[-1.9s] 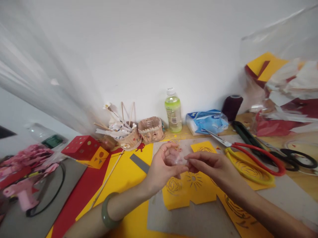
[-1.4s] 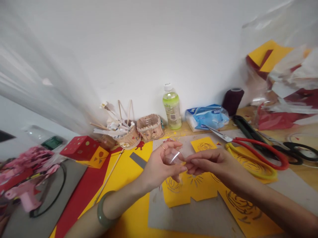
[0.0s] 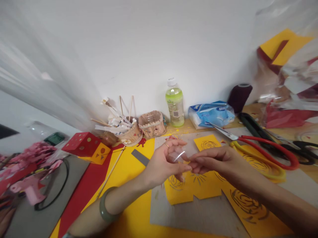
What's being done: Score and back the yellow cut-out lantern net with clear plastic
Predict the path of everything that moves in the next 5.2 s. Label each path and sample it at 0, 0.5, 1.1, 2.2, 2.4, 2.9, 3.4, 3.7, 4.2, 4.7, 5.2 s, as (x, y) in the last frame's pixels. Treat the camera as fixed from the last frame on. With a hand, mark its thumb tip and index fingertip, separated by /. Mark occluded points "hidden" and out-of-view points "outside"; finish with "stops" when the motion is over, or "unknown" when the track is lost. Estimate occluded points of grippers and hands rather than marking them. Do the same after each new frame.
clear plastic film piece: (179, 157) (181, 159) (192, 175) (191, 175) (191, 175) (190, 174) (182, 162) (183, 162) (187, 167) (182, 163) (183, 164)
left hand: (197, 168)/(186, 145) (196, 167)/(187, 149) (205, 170)/(206, 183) (204, 169)/(211, 181) (205, 169)/(211, 182) (202, 170)/(211, 179) (181, 160)/(187, 144) (180, 161)/(186, 147) (191, 167)/(201, 154) (179, 163)/(188, 144) (179, 164)/(187, 145)
right hand: (192, 159)/(187, 163) (190, 160)/(192, 166) (187, 160)/(191, 171) (186, 161)/(188, 172) (187, 163)/(186, 167) (188, 162)/(184, 164) (187, 161)/(182, 164) (187, 161)/(186, 167) (193, 161)/(193, 168) (188, 162)/(185, 168) (185, 160)/(189, 171)

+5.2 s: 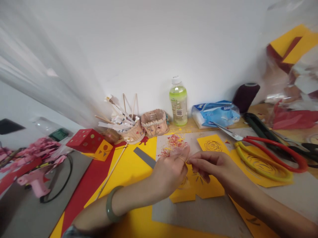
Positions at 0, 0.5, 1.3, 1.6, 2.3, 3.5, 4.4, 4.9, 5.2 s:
clear plastic film piece: (186, 163) (187, 164) (188, 164) (188, 163) (189, 155) (160, 121) (195, 165) (199, 169) (200, 170)
left hand: (181, 163)/(190, 144) (183, 165)/(192, 150) (192, 155)/(199, 169) (190, 150)/(202, 161) (188, 148)/(184, 156) (154, 121)/(156, 124) (188, 166)/(186, 160) (190, 168)/(191, 167) (191, 168)/(191, 167)
right hand: (188, 159)/(192, 171) (190, 162)/(192, 170) (191, 167)/(195, 176) (194, 167)/(200, 176) (202, 157)/(203, 167) unknown

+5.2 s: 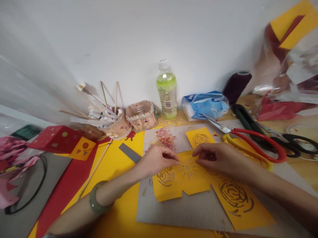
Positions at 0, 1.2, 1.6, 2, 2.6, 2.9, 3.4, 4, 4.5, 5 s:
clear plastic film piece: (187, 165) (186, 168) (186, 168) (186, 169) (187, 167) (190, 171) (188, 169) (179, 172) stops
left hand: (178, 163)/(179, 162) (175, 162)/(177, 163) (174, 161)/(178, 163) (174, 161)/(178, 163) (172, 160)/(177, 163) (177, 173)/(185, 168) (171, 189)/(182, 177) (168, 189)/(179, 187) (167, 194)/(183, 192) (164, 193)/(181, 191)
right hand: (197, 158)/(193, 159) (195, 159)/(191, 158) (195, 159)/(190, 158) (195, 159)/(190, 158) (200, 158)/(193, 155) (210, 166)/(191, 164) (206, 171)/(192, 165) (215, 184)/(201, 179) (183, 169)/(183, 172) (182, 174)/(183, 176)

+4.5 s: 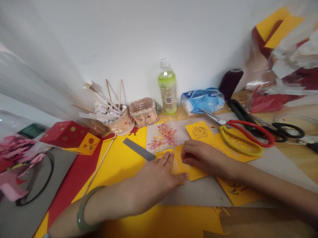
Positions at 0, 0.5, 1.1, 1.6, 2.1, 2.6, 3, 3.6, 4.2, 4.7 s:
right hand: (185, 158)/(184, 160) (184, 162)/(184, 163) (185, 163)/(185, 168) (184, 163)/(185, 168) (184, 163)/(185, 169) (184, 164)/(186, 169) (184, 163)/(187, 168) (183, 165)/(186, 167) (203, 125)/(206, 130) (182, 118)/(174, 121)

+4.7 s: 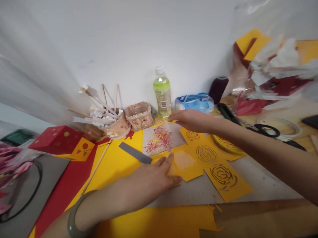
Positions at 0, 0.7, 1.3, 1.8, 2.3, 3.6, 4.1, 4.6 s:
clear plastic film piece with a yellow scrap: hidden hidden hidden hidden hidden hidden (150, 127) (158, 123)
left hand: (166, 178)/(181, 179) (179, 172)/(191, 161) (170, 194)/(178, 179) (164, 174)/(162, 149) (160, 158)/(163, 155) (150, 130)/(152, 127) unknown
right hand: (177, 121)/(169, 124) (202, 150)/(187, 142) (202, 156)/(186, 146) (194, 107)/(188, 101) (163, 119)/(158, 123) (158, 127)/(158, 122) (154, 129)/(155, 126) (159, 118)/(163, 119)

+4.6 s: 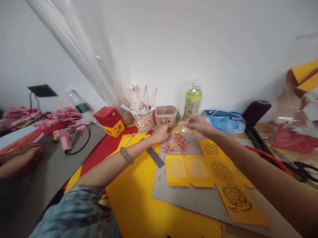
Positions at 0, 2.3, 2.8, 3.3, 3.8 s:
clear plastic film piece with a yellow scrap: (180, 128) (199, 114) (181, 101) (175, 96) (170, 93)
right hand: (182, 124)/(185, 126) outside (179, 137)/(171, 140) (170, 141)/(163, 135) (166, 133)/(160, 134)

